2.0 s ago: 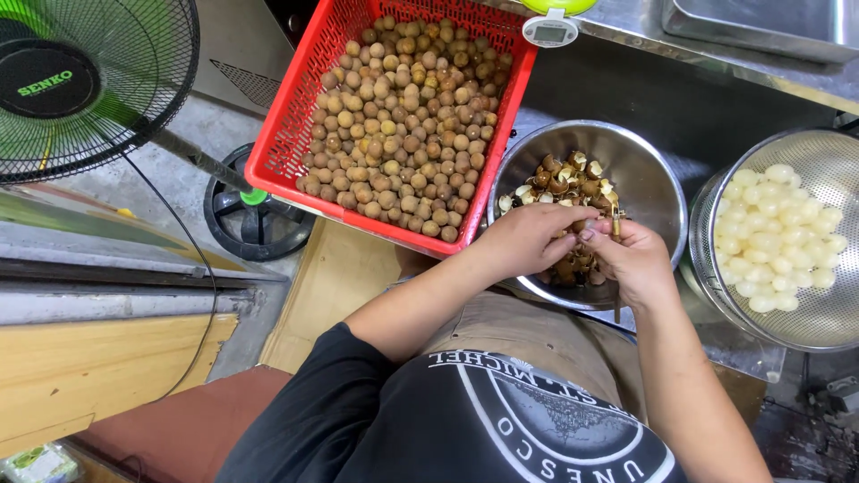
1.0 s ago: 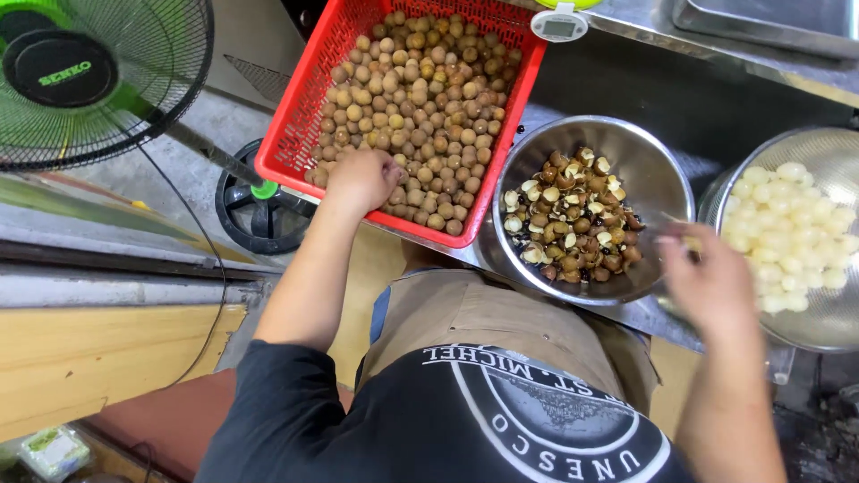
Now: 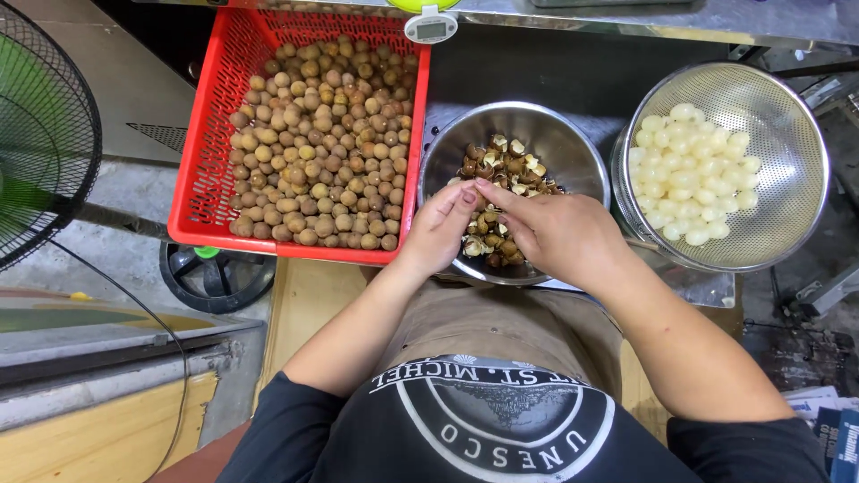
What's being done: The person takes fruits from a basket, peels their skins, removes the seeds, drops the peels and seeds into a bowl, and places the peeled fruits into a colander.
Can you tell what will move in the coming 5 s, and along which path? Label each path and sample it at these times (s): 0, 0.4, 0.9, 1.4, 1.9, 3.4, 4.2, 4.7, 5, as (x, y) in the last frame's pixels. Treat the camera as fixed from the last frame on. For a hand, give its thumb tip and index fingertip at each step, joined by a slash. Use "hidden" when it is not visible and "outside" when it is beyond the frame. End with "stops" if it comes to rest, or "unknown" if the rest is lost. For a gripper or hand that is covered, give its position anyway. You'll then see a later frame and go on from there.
small brass pitting tool: (494, 202) (496, 199) (499, 197) (494, 201) (494, 215) hidden (518, 204) (537, 207) (547, 209)
longan fruit: (476, 193) (492, 222) (480, 187) (478, 194) (481, 211) (488, 230) (503, 217) (509, 201) (528, 208)
left hand: (470, 195)/(491, 187) (481, 212)/(498, 223) (476, 195)/(482, 173) (478, 197)/(484, 181) (471, 197)/(480, 214) (479, 211)/(481, 231) (495, 222)/(505, 202) (500, 213)/(499, 190) (515, 224)/(510, 204)
right hand: (505, 220)/(481, 183) (525, 179)/(518, 159) (512, 214)/(501, 201) (502, 210)/(497, 199) (499, 228)/(505, 223) (500, 235)/(499, 253) (515, 213)/(516, 201) (520, 217)/(522, 187) (531, 210)/(526, 201)

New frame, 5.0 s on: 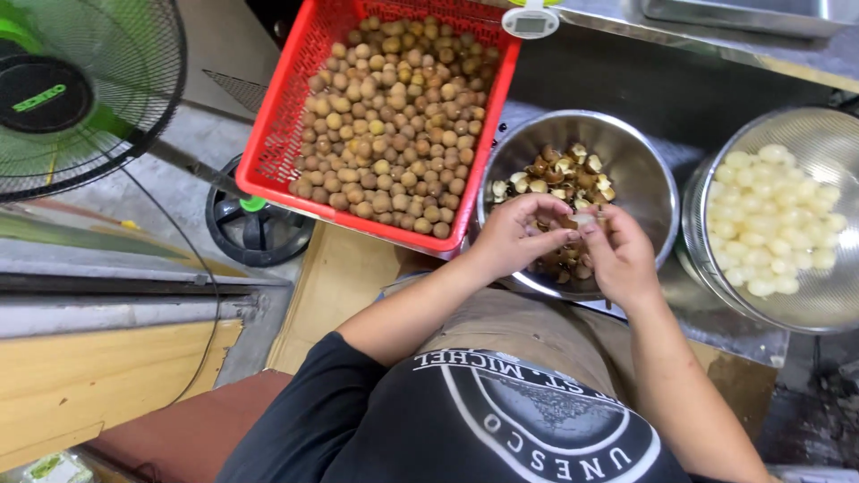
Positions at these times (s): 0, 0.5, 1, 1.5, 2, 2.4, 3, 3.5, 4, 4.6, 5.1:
small brass pitting tool: (604, 225) (804, 225) (589, 234) hidden hidden hidden (565, 213) (559, 211) (565, 216) (570, 208) hidden
longan fruit: (584, 221) (794, 219) hidden hidden hidden hidden hidden hidden hidden hidden hidden
longan fruit: hidden hidden (484, 134) (549, 203) (553, 206) (547, 201) (546, 192) (545, 201) (549, 207) (558, 208) (544, 200)
left hand: (570, 235)/(568, 214) (434, 107)/(445, 97) (485, 150)/(494, 119) (537, 205)/(552, 193) (539, 209)/(552, 196) (538, 206)/(548, 192) (539, 203)/(551, 176) (540, 208)/(551, 193) (540, 192)/(549, 197) (563, 187)/(542, 215) (537, 170)/(551, 192)
right hand: (588, 224)/(583, 214) (777, 211)/(808, 195) (589, 245)/(580, 222) (579, 236)/(562, 192) (580, 240)/(559, 197) (569, 225)/(556, 193) (573, 227)/(565, 216) (566, 228)/(567, 215) (567, 227)/(567, 220) (575, 226)/(571, 218) (562, 211)/(550, 228)

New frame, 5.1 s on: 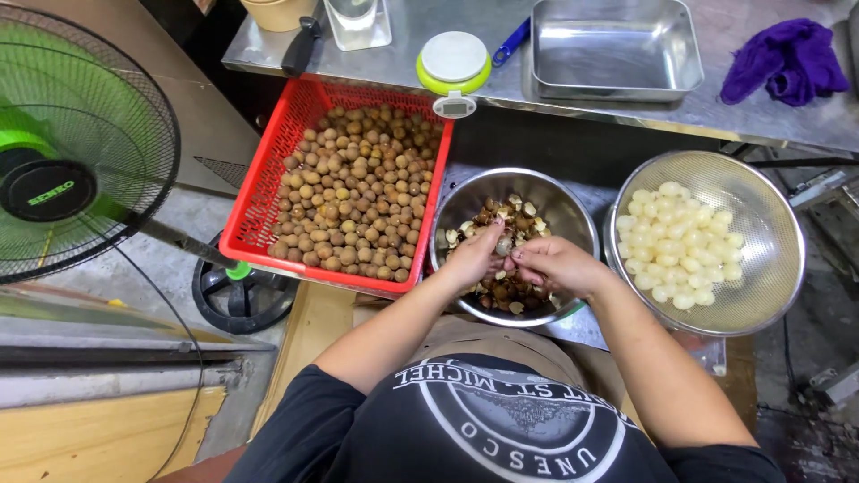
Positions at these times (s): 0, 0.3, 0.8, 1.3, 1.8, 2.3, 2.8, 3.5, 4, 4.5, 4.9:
longan fruit: (503, 247) (506, 262) (520, 257) (514, 246) (518, 248) (517, 253) (516, 256) (511, 241) (513, 247) (522, 271) (518, 266)
left hand: (495, 224)/(510, 241) (499, 243)/(506, 264) (514, 257)/(519, 248) (507, 243)/(515, 233) (514, 251)/(523, 239) (514, 260)/(524, 247) (510, 262)/(521, 250) (507, 247)/(515, 233) (509, 252)/(516, 237) (514, 274)/(527, 266) (507, 267)/(520, 261)
right hand: (518, 254)/(511, 269) (513, 270)/(510, 283) (525, 264)/(523, 280) (521, 255)/(523, 262) (530, 257)/(537, 261) (529, 263)/(532, 263) (527, 265)/(530, 264) (521, 261)/(536, 248) (525, 256)/(526, 256) (533, 275)/(535, 293) (529, 272)/(529, 292)

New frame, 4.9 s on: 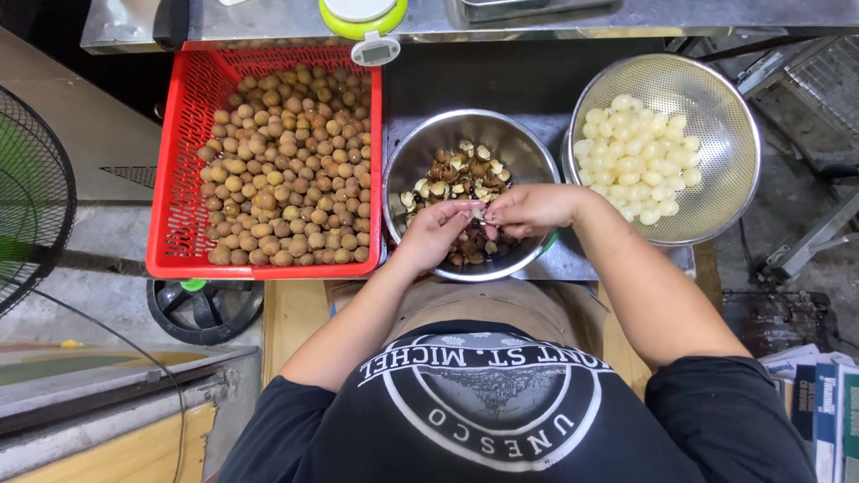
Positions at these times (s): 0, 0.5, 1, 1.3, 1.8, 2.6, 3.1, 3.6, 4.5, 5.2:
small brass pitting tool: hidden (486, 196) (627, 163) (635, 178) (467, 222) (480, 198) (480, 197) (480, 197) (476, 200) (475, 207)
longan fruit: (479, 213) (475, 199) (598, 159) hidden hidden hidden hidden hidden hidden hidden
longan fruit: hidden hidden hidden hidden (343, 175) (456, 189) (455, 210) (462, 185) (463, 195) (462, 205)
left hand: (469, 216)/(481, 206) (473, 212)/(477, 188) (414, 180)/(397, 144) (266, 184)/(250, 170) (331, 186)/(339, 159) (453, 195)/(464, 170) (456, 217)/(467, 206) (457, 201)/(458, 176) (465, 198)/(467, 179) (452, 186)/(470, 205)
right hand: (492, 218)/(496, 238) (484, 204)/(483, 185) (614, 165)/(614, 156) (626, 183)/(628, 168) (478, 231)/(467, 214) (491, 212)/(462, 174) (482, 220)/(465, 196) (493, 210)/(485, 203) (480, 212)/(486, 204) (482, 217)/(488, 210)

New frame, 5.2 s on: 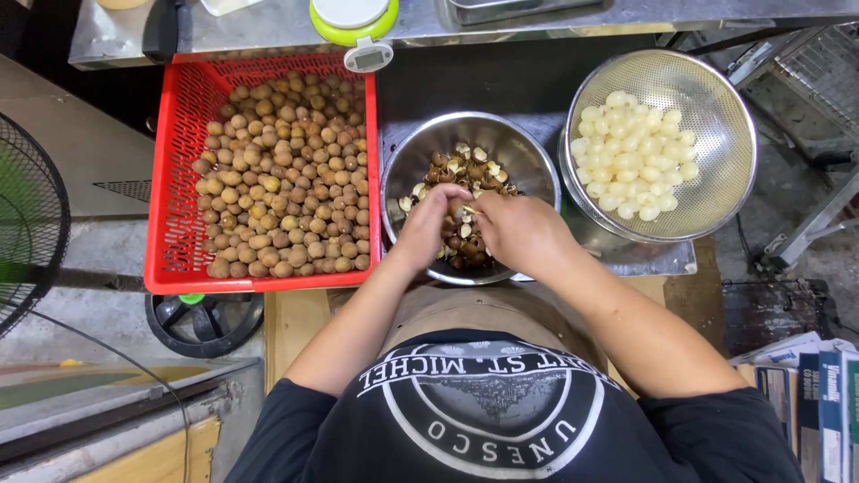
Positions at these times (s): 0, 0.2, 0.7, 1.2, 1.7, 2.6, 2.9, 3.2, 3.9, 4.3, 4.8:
small brass pitting tool: (470, 209) (472, 207) (477, 202) (483, 196) (486, 197) (503, 181) (474, 193) (473, 196) (471, 205) (470, 210) hidden
longan fruit: hidden hidden hidden hidden hidden hidden hidden hidden hidden (378, 159) (443, 186)
left hand: (447, 189)/(465, 208) (449, 201)/(453, 213) (445, 191)/(458, 220) (460, 211)/(461, 187) (458, 201)/(464, 190) (443, 193)/(453, 187) (458, 200)/(460, 192) (460, 197)/(460, 190) (265, 145)/(257, 139) (368, 171)/(374, 135) (435, 194)/(441, 170)
right hand: (477, 219)/(483, 212) (473, 221)/(481, 223) (475, 216)/(474, 234) (477, 203)/(478, 188) (474, 202)/(478, 196) (477, 192)/(477, 188) (478, 212)/(474, 193) (477, 210)/(477, 201) (621, 164)/(618, 143) (483, 224)/(465, 203) (473, 213)/(444, 174)

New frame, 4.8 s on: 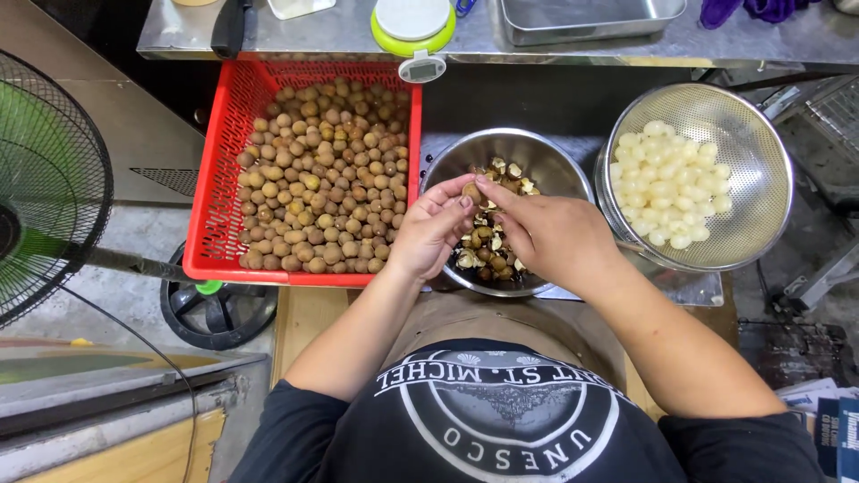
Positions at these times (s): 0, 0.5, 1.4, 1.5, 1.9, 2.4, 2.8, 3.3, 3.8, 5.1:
small brass pitting tool: hidden hidden (507, 203) (499, 204) (497, 209) (496, 209) (497, 212) (497, 221) stops
longan fruit: (472, 193) (476, 193) (482, 205) (479, 201) (484, 205) (476, 200) (484, 208) (487, 218) (485, 223) (489, 225)
left hand: (464, 200)/(472, 178) (468, 197)/(480, 182) (479, 217)/(481, 191) (477, 213)/(477, 187) (481, 217)/(480, 190) (474, 211)/(474, 184) (482, 216)/(485, 193) (486, 219)/(489, 208) (479, 215)/(489, 215) (484, 214)/(490, 217)
right hand: (503, 221)/(478, 181) (503, 213)/(480, 181) (514, 219)/(514, 198) (510, 220)/(505, 208) (503, 220)/(498, 208) (508, 223)/(507, 207) (506, 226)/(504, 211) (508, 229)/(510, 230) stops

